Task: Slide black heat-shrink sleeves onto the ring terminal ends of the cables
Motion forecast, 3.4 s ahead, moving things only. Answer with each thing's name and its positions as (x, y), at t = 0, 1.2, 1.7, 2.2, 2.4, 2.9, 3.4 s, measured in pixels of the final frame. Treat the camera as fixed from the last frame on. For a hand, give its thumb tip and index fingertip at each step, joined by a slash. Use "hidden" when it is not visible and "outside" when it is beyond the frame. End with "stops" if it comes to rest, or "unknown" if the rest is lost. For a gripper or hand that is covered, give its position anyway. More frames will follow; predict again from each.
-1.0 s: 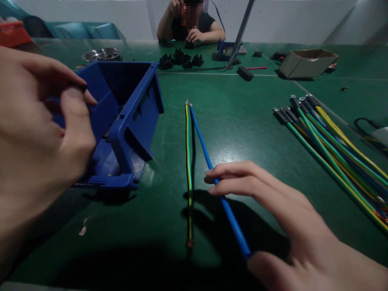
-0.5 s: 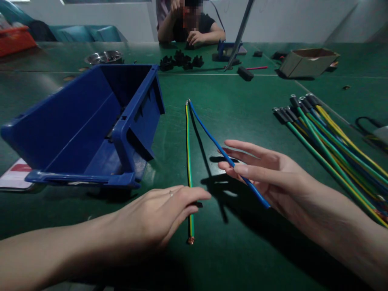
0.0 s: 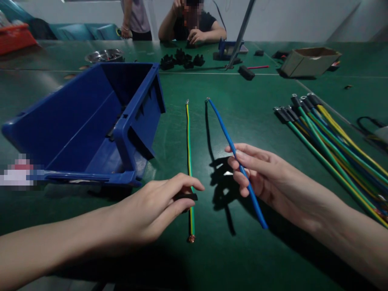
blue cable with ring terminal: (235, 155) hidden (285, 130) (262, 146) (265, 146) (234, 160) (239, 159)
left hand: (188, 198)/(203, 192) (188, 199)/(205, 196) (187, 197)/(203, 195) (188, 199)/(200, 201) (188, 199)/(200, 201) (188, 198)/(197, 206) (193, 207)/(196, 210)

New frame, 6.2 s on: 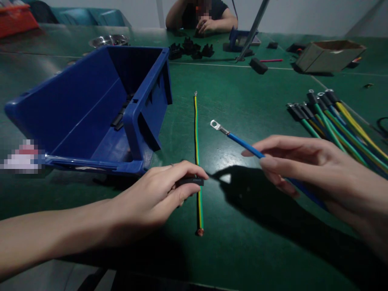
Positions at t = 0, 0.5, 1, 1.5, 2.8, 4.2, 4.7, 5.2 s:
blue cable with ring terminal: (267, 160) (267, 172) (249, 186) (256, 203) (253, 210) (255, 213) (247, 218) (245, 214)
black heat-shrink sleeve: (192, 182) (195, 190) (195, 191) (196, 192) (205, 198) (212, 202) (215, 214) (222, 211)
left hand: (196, 183)/(205, 182) (200, 196)/(209, 192) (202, 197)/(207, 192) (202, 197)/(209, 193) (199, 207)/(212, 194) (195, 198)/(199, 200) (201, 215)/(201, 217) (202, 210)/(198, 217)
right hand: (249, 167)/(245, 166) (252, 170)/(285, 209) (242, 203)/(230, 202) (243, 220)/(228, 208) (220, 215)/(227, 230) (222, 224)/(224, 216) (226, 235)/(221, 219) (229, 234)/(221, 219)

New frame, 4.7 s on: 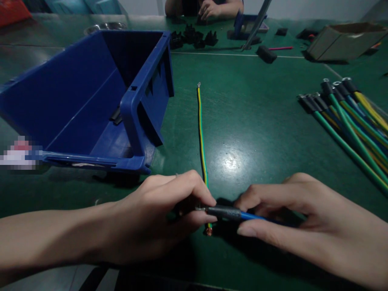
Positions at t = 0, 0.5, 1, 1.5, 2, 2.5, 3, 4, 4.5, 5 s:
blue cable with ring terminal: (258, 217) (255, 213) (271, 217) (250, 208) (259, 215) (249, 215) (255, 208) (242, 196) (253, 200) (253, 199)
black heat-shrink sleeve: (223, 213) (231, 209) (232, 211) (229, 202) (226, 205) (227, 210) (231, 203) (219, 192) (222, 191) (223, 191)
left hand: (208, 214)/(208, 216) (209, 210)/(205, 217) (204, 211)/(197, 233) (206, 199)/(203, 217) (205, 202)/(205, 217) (204, 207)/(202, 221) (206, 198)/(201, 218) (203, 177)/(199, 206) (204, 174)/(198, 198) (201, 183)/(206, 197)
right hand: (235, 235)/(228, 217) (238, 234)/(228, 217) (240, 226)/(239, 238) (229, 219)/(232, 212) (232, 226)/(232, 233) (234, 226)/(232, 236) (240, 212)/(235, 228) (222, 203)/(227, 211) (226, 210)/(241, 210) (233, 205)/(244, 212)

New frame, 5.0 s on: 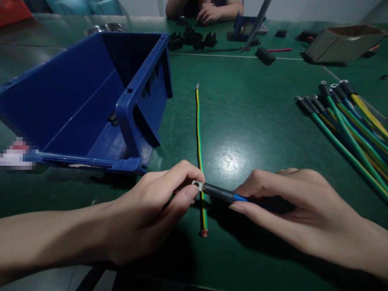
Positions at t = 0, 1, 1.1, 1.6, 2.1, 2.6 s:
blue cable with ring terminal: (249, 201) (259, 205) stops
left hand: (197, 185)/(202, 199) (189, 191)/(207, 190) (190, 192)/(208, 192) (195, 184)/(206, 186) (194, 186)/(207, 189) (193, 187)/(203, 193)

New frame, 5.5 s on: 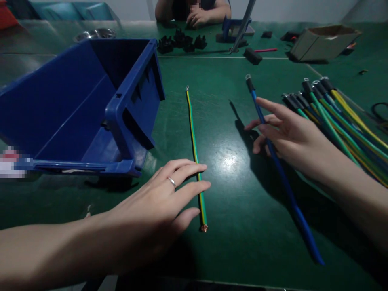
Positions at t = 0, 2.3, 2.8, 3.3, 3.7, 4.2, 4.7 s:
blue cable with ring terminal: (276, 160) (343, 154) (345, 162) (346, 157) (347, 152) stops
black heat-shrink sleeve: (250, 85) (290, 91) (291, 93) (295, 95) (298, 97) stops
left hand: (189, 203)/(209, 187) (189, 195)/(207, 192) (190, 195)/(207, 192) (189, 196)/(207, 193) (188, 197)/(207, 197) (192, 194)/(205, 187) (191, 191)/(204, 189)
right hand: (254, 128)/(246, 103) (298, 126)/(322, 134) (308, 133)/(330, 139) unknown

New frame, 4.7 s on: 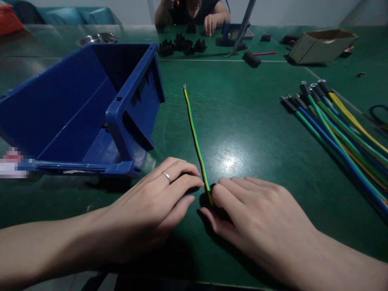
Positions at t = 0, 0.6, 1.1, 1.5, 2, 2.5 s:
green-yellow cable with ring terminal: (198, 152) (205, 143) (206, 142) (206, 140) (211, 143) (208, 143)
right hand: (206, 203)/(218, 210) (218, 213)/(230, 217) (217, 200)/(220, 218) (213, 198)/(225, 213) (217, 209)/(247, 230) (207, 214)/(205, 226)

